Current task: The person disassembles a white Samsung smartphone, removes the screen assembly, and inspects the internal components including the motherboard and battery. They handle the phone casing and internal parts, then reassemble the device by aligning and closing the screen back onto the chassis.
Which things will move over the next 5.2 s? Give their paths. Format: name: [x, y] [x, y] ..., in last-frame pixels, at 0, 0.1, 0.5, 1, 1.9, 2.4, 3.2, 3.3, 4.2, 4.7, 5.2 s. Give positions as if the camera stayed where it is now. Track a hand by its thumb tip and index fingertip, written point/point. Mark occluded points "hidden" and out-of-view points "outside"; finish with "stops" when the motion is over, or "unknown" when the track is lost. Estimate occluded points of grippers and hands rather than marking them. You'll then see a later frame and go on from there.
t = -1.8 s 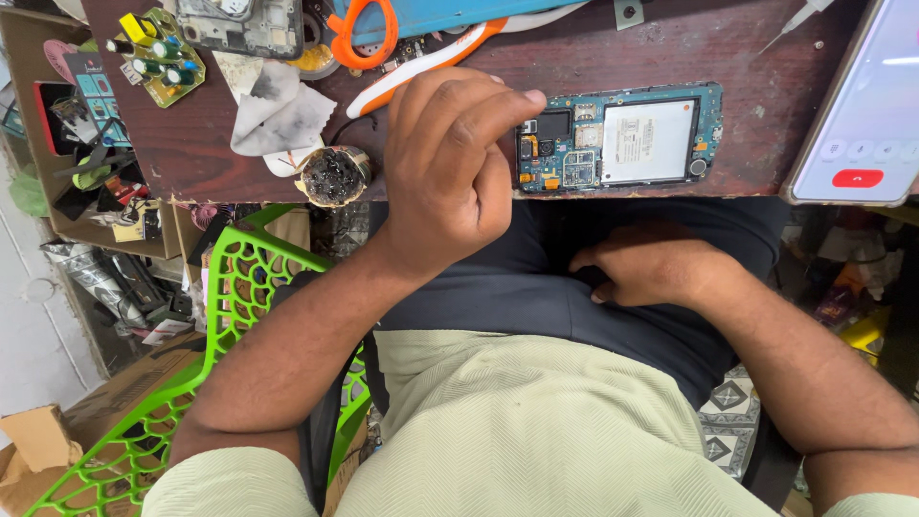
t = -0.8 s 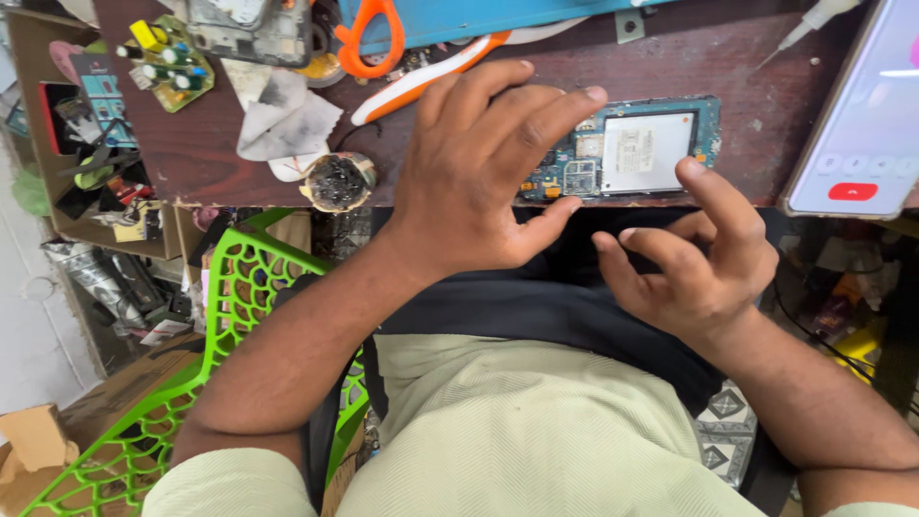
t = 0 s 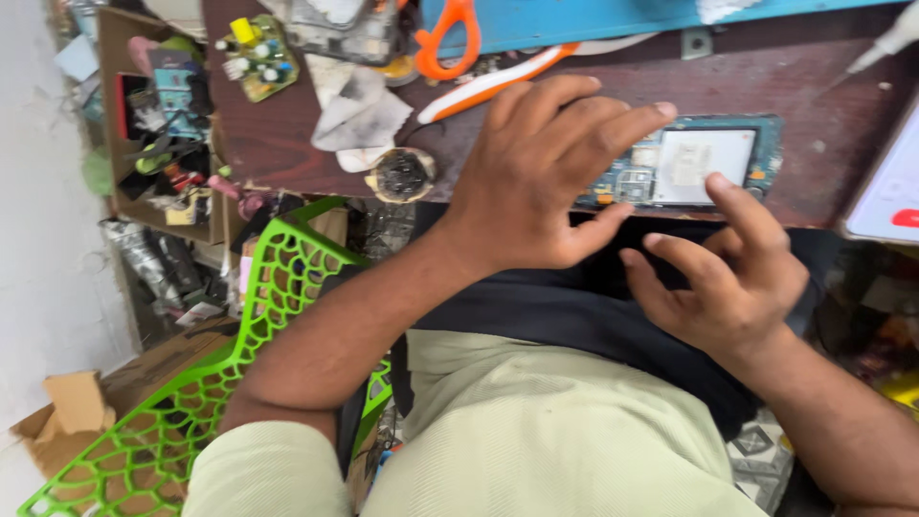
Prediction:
white phone housing frame: [333, 7] [333, 7] [333, 7] [333, 7] [333, 7] [333, 7] [333, 7] outside [547, 152] [682, 266] [684, 270]
left hand: [615, 208]/[658, 109] [613, 211]/[652, 113] [606, 210]/[643, 120] [614, 206]/[642, 117] [611, 207]/[649, 111] [611, 210]/[647, 115] outside outside [478, 247]/[419, 149] [592, 297]/[645, 262] [607, 320]/[626, 268]
right hand: [635, 247]/[661, 234] [626, 247]/[653, 240] [770, 222]/[839, 223] outside [850, 203]/outside [845, 213]/outside [616, 331]/[626, 301] [610, 340]/[615, 308] [682, 291]/[707, 282] [683, 332]/[790, 275] [677, 321]/[809, 280]

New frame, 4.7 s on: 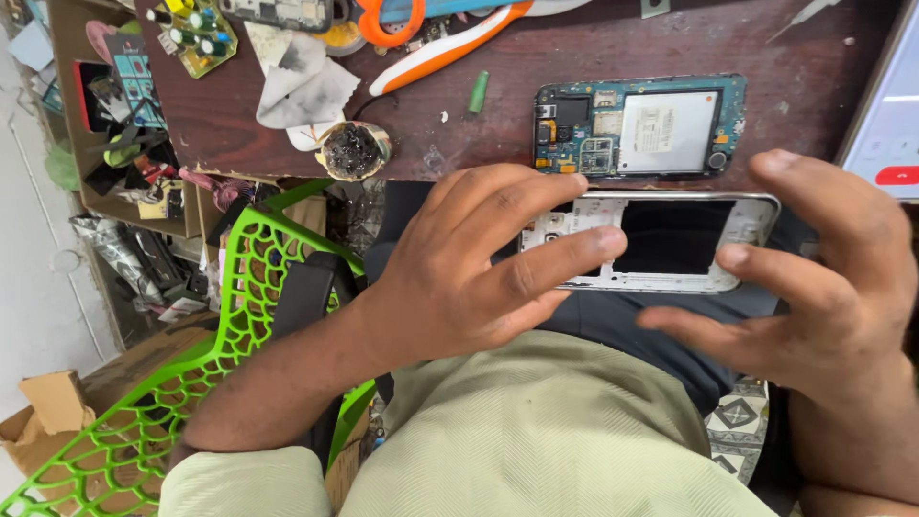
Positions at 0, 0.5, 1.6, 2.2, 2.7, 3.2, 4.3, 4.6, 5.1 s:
white phone housing frame: [646, 241] [651, 246] [684, 265] [839, 137] [862, 109] [813, 163] [654, 230] [666, 255] [861, 131]
left hand: [562, 278]/[607, 239] [577, 301]/[587, 245] [574, 293]/[563, 289] [502, 315]/[459, 278] [514, 228]/[526, 215] [551, 254]/[488, 229] [518, 218]/[508, 149] [520, 212]/[508, 148] [485, 190]/[455, 153]
right hand: [657, 311]/[760, 248] [650, 300]/[779, 253] [695, 309]/[730, 247] [751, 258]/[918, 216] [802, 247]/[907, 210] [758, 255]/[879, 227] [645, 302]/[752, 290] [657, 333]/[743, 325] [800, 280]/[868, 259]

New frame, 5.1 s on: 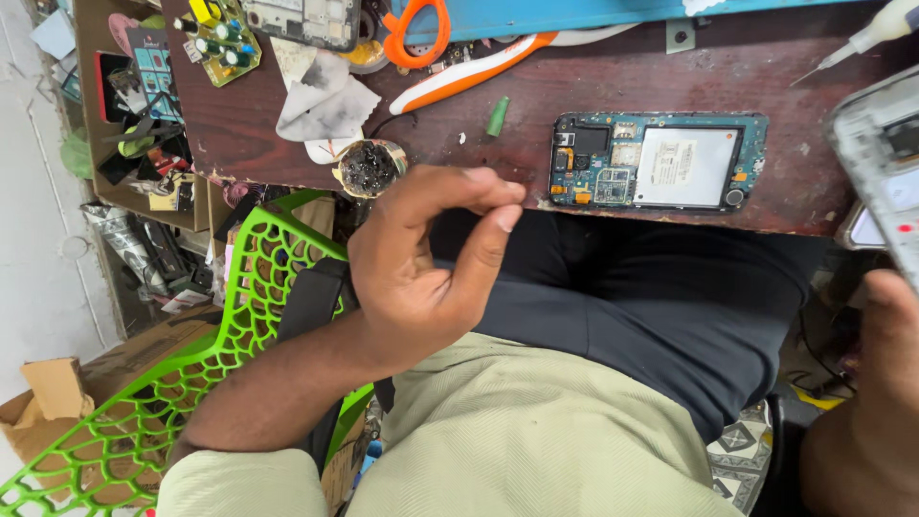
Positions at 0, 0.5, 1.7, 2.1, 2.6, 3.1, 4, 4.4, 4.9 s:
white phone housing frame: [886, 165] [903, 149] [911, 162] [662, 273] [604, 296] [589, 252] [683, 225] [678, 286] [688, 281]
left hand: [505, 211]/[477, 175] [479, 220]/[492, 201] [508, 228]/[494, 196] [596, 347]/[608, 279] [582, 338]/[633, 285] [567, 293]/[621, 247] [585, 341]/[498, 139] [564, 379]/[572, 159] [575, 376]/[584, 211]
right hand: [815, 311]/[886, 294] [825, 311]/[890, 289] [826, 305]/[894, 274] [654, 337]/[774, 322] [590, 347]/[695, 323] [680, 332]/[855, 274] [747, 289]/[746, 294] [732, 328]/[749, 345] [757, 317]/[780, 323]

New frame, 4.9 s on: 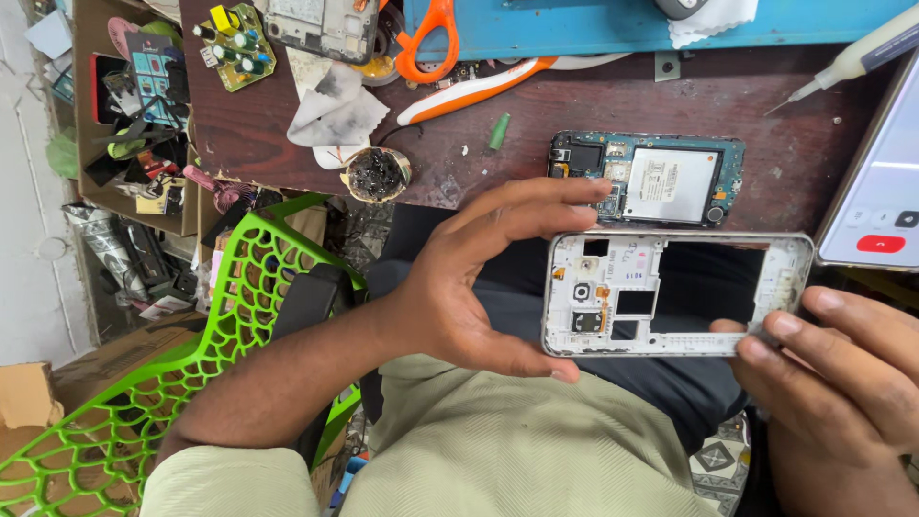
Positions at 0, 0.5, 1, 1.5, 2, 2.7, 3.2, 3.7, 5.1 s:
white phone housing frame: [672, 294] [603, 265] [606, 304] [597, 361] [582, 343] [600, 339] [642, 358] [655, 358] [666, 375]
left hand: [566, 381]/[578, 223] [541, 364]/[549, 207] [497, 390]/[538, 217] [519, 450]/[568, 306] [499, 424]/[556, 264] [507, 422]/[556, 261] [579, 453]/[597, 330] [599, 452]/[609, 344] [579, 449]/[609, 323]
right hand: [735, 331]/[756, 336] [712, 356]/[794, 350] [648, 373]/[808, 313] [694, 305]/[708, 285] [693, 316]/[679, 306] [721, 309]/[705, 276] [736, 283]/[732, 270] [746, 277]/[746, 266] [683, 351]/[696, 341]

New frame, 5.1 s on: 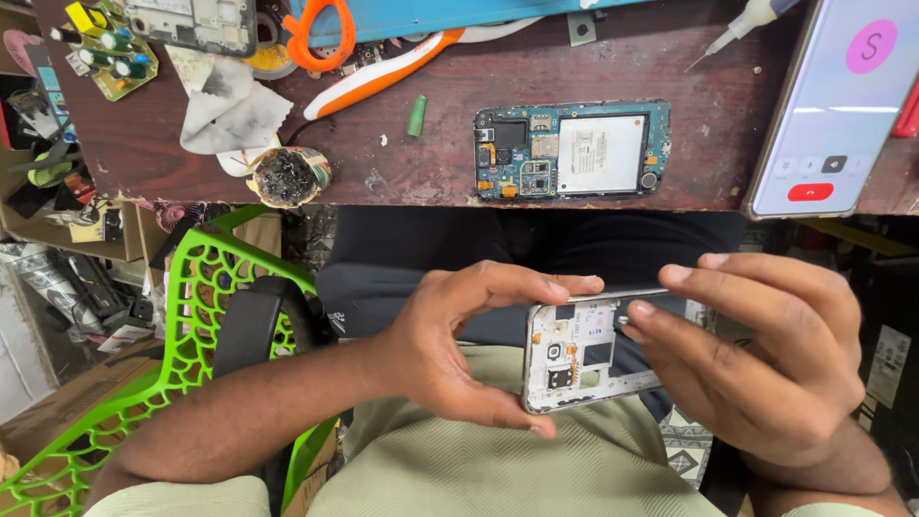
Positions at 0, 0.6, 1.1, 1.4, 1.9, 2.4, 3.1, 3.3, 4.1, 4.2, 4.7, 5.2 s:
white phone housing frame: [615, 349] [616, 354] [613, 357] [611, 357] [602, 363] [620, 365] [613, 363] [617, 360] [628, 331] [629, 326] [628, 318] [594, 328]
left hand: [539, 435]/[554, 304] [557, 440]/[566, 316] [556, 446]/[565, 318] [553, 447]/[565, 320] [558, 447]/[573, 325] [540, 446]/[573, 307] [528, 444]/[574, 308] [536, 438]/[583, 305] [553, 370]/[608, 349] [555, 361]/[593, 340] [563, 357]/[557, 349] [562, 361]/[564, 290]
right hand: [634, 321]/[641, 311] [619, 332]/[635, 314] [625, 325]/[640, 305] [622, 326]/[639, 306] [617, 317]/[631, 294] [641, 322]/[654, 291] [629, 309]/[653, 294] [633, 307]/[665, 299] [652, 297]/[682, 291] [652, 300]/[680, 291] [654, 283]/[680, 277] [609, 291]/[628, 284]

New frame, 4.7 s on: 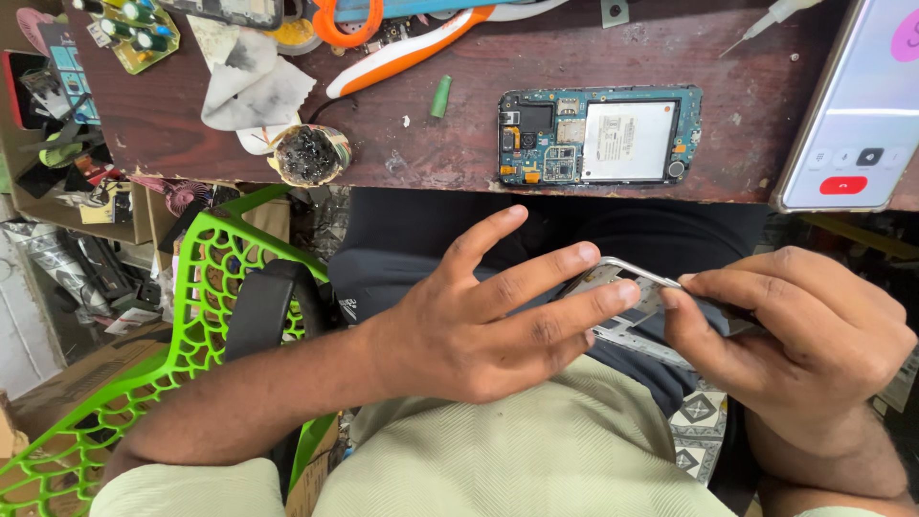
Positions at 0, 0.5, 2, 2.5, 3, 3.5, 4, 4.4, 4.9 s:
white phone housing frame: [646, 312] [611, 320] [573, 324] [305, 16] outside outside stops
left hand: [577, 348]/[572, 341] [579, 351]/[585, 280] [553, 301]/[575, 266] outside unknown
right hand: [673, 277]/[701, 271] [626, 283]/[647, 277] [602, 311]/[620, 283] [660, 283]/[692, 226] [605, 284]/[617, 254] [639, 234]/[638, 227] [573, 306]/[599, 281] [579, 301]/[583, 261] [612, 242]/[628, 229]

